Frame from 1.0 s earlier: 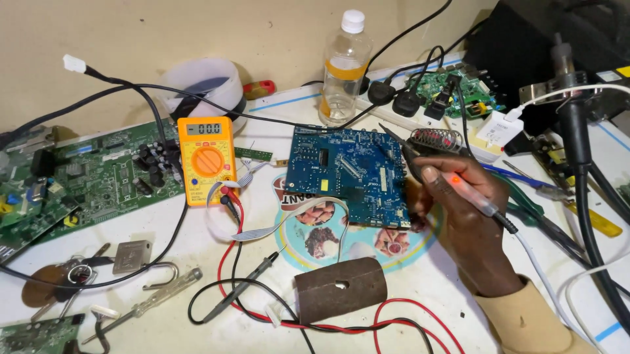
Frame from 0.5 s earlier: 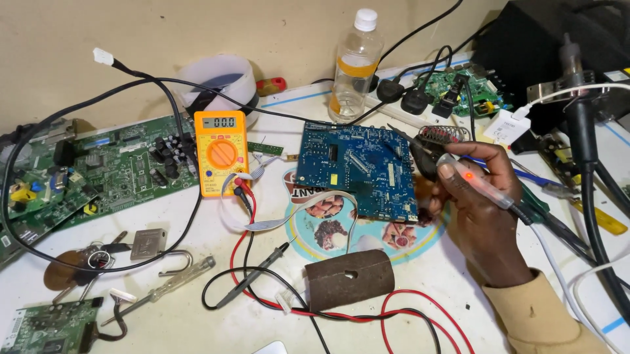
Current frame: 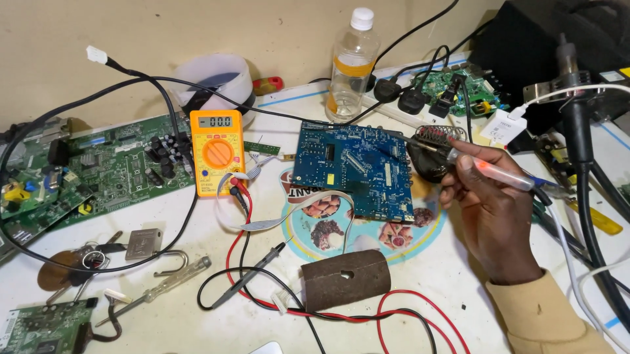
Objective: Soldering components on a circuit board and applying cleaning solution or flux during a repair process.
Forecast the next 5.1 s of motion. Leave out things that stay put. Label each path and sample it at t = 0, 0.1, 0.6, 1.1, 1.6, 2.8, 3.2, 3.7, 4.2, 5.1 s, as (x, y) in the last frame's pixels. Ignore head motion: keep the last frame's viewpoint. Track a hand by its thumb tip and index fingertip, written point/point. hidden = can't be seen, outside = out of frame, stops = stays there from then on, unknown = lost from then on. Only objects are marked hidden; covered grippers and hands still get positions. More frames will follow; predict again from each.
soldering iron: (465, 162) (467, 162) (468, 215) (462, 219) (462, 220) (459, 208) stops
left hand: outside/(548, 325) (420, 324)/(459, 297) (345, 224)/(358, 214) (349, 221)/(363, 214) (349, 221)/(362, 213) (347, 220)/(359, 214) (347, 220)/(359, 213) (350, 220)/(362, 212) (350, 220)/(362, 213) (352, 216)/(360, 208)
right hand: (461, 161)/(454, 148) (472, 158)/(465, 153) (461, 205)/(477, 211) (456, 206)/(471, 219) (457, 207)/(465, 210) (460, 198)/(464, 209) (459, 197)/(463, 206) stops

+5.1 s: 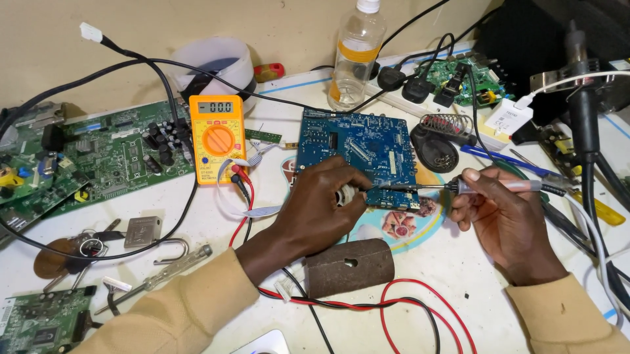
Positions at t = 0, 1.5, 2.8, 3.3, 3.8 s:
left hand: (363, 195)/(371, 188) (358, 197)/(369, 188) (359, 209)/(356, 191) (364, 212)/(349, 199) (354, 203)/(352, 196)

